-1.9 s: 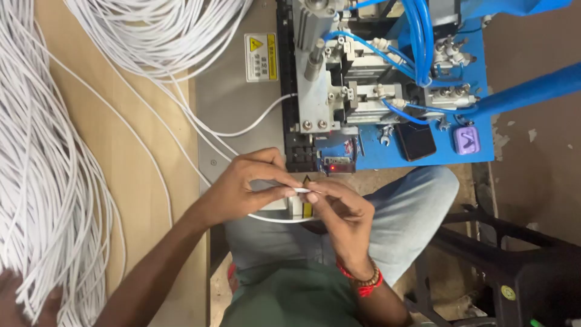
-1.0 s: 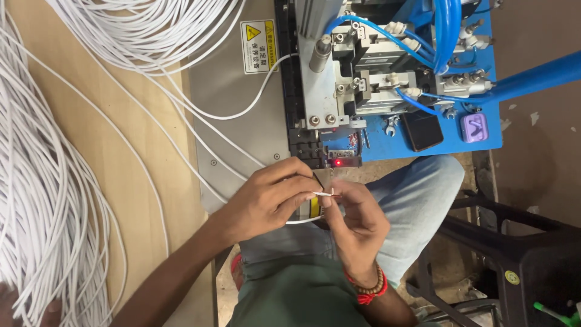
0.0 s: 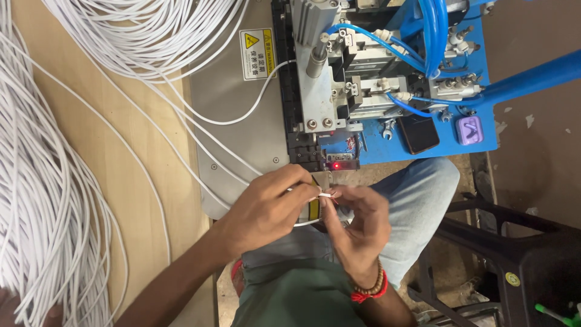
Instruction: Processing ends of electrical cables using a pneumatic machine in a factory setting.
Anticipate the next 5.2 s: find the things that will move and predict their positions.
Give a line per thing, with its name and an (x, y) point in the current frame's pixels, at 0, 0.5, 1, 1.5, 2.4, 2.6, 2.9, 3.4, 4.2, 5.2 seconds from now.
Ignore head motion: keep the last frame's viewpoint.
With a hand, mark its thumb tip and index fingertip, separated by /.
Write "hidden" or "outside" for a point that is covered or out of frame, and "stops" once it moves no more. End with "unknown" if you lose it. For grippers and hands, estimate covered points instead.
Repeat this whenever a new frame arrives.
white cable: (240, 159) (234, 160) (226, 155) (222, 149) (218, 152) (217, 152) (214, 153) (224, 151) (223, 149) (214, 155)
left hand: (303, 199)/(316, 192) (301, 199)/(315, 190) (293, 178)/(312, 157) (287, 178)/(312, 163) (284, 168)/(306, 149) (286, 169)/(303, 150) (283, 173)/(301, 154) (288, 175)/(302, 154) (287, 174)/(303, 152) (285, 166)/(297, 155)
right hand: (326, 201)/(351, 186) (329, 200)/(343, 179) (336, 160)/(335, 154) (337, 165)/(336, 161) (332, 154)/(329, 152) (332, 153)/(329, 151) (331, 158)/(327, 154) (332, 154)/(328, 155) (328, 151)/(325, 145) (333, 161)/(334, 159)

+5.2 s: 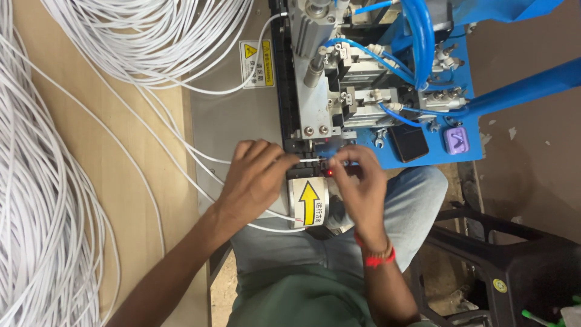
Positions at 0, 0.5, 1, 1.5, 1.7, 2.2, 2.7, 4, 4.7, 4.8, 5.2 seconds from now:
white cable: (213, 159) (209, 130) stops
white cable: (209, 171) (234, 156) (239, 156) (238, 156) (238, 158) (238, 159) (235, 163) (225, 155) stops
left hand: (283, 171)/(295, 160) (297, 180)/(301, 169) (300, 197)/(313, 186) (300, 198)/(311, 187) (301, 198)/(314, 186) (297, 196)/(311, 188) (298, 194)/(306, 188) (291, 184)/(312, 164) (292, 180)/(305, 160) stops
right hand: (330, 167)/(330, 165) (310, 212)/(309, 205) (329, 200)/(342, 191) (321, 198)/(323, 191) (325, 199)/(342, 189) (326, 199)/(351, 185) (324, 200)/(336, 178) (331, 165)/(331, 162) stops

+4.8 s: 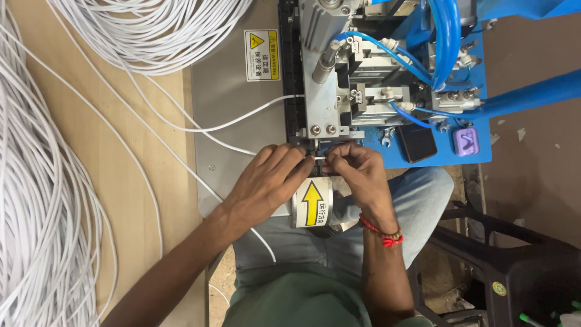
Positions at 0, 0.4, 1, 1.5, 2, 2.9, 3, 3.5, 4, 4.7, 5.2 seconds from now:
white cable: (229, 147) (228, 150) (224, 158) (211, 159) (226, 153) stops
white cable: (197, 177) (197, 177) (197, 177) (197, 177) (212, 167) (223, 182) (222, 182) (222, 181) (222, 180) (221, 182) (214, 165)
left hand: (295, 175)/(308, 155) (295, 179)/(307, 158) (295, 179)/(308, 157) (278, 147)/(280, 132) (322, 197)/(324, 178) (321, 204)/(334, 194) (321, 205)/(333, 195) (320, 204)/(325, 198) (319, 206)/(323, 200) (320, 205)/(321, 197) (293, 183)/(312, 160)
right hand: (333, 158)/(329, 158) (333, 161)/(332, 157) (339, 154)/(332, 158) (267, 259)/(269, 230) (341, 206)/(344, 190) (339, 204)/(359, 194) (336, 203)/(354, 193) (337, 206)/(353, 193) (333, 207)/(343, 190) (348, 205)/(342, 195) (335, 167)/(334, 162)

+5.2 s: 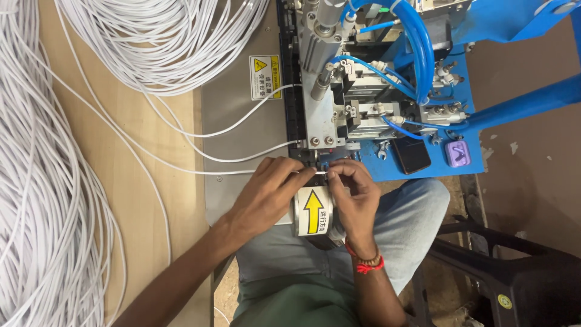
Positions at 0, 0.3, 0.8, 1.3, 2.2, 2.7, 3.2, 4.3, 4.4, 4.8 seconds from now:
white cable: (218, 173) (221, 161) (218, 173) (219, 169) (216, 170) (216, 176) (214, 165) (213, 170) stops
left hand: (292, 190)/(310, 168) (297, 201)/(315, 197) (294, 189)/(308, 168) (293, 190)/(308, 168) (294, 192)/(307, 168) (293, 194)/(308, 169) (282, 155)/(277, 136) (99, 57)/(38, 21) (53, 41)/outside (40, 27)/outside
right hand: (333, 176)/(331, 171) (331, 209)/(329, 206) (330, 172)/(329, 169) (332, 169)/(328, 169) (332, 171)/(327, 168) (334, 167)/(328, 166) (250, 282)/(240, 266) outside outside/(222, 321) (244, 280)/(235, 264)

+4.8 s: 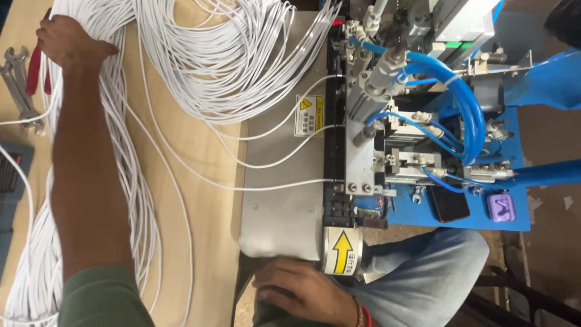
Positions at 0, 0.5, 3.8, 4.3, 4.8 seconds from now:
bunch of white cables: hidden hidden (194, 160) (199, 165) (163, 209)
left hand: (115, 49)/(56, 26) (118, 40)/(81, 23) (180, 0)/outside (160, 2)/outside unknown

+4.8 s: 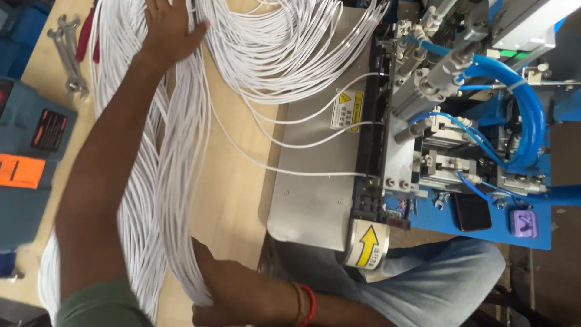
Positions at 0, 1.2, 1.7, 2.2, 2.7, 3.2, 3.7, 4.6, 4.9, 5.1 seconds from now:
bunch of white cables: (183, 154) (211, 197) (208, 189) (206, 195) (204, 201) (205, 172) stops
white cable: hidden hidden hidden hidden hidden (248, 212) (300, 200) (288, 202) stops
right hand: outside/(199, 250) (255, 298)/(247, 281) (264, 319)/(242, 302) (264, 297)/(254, 281) (262, 313)/(255, 277) (318, 284)/(314, 266) (373, 261)/(401, 255) (365, 270)/(382, 259) (364, 264)/(384, 249) (367, 262)/(385, 257)

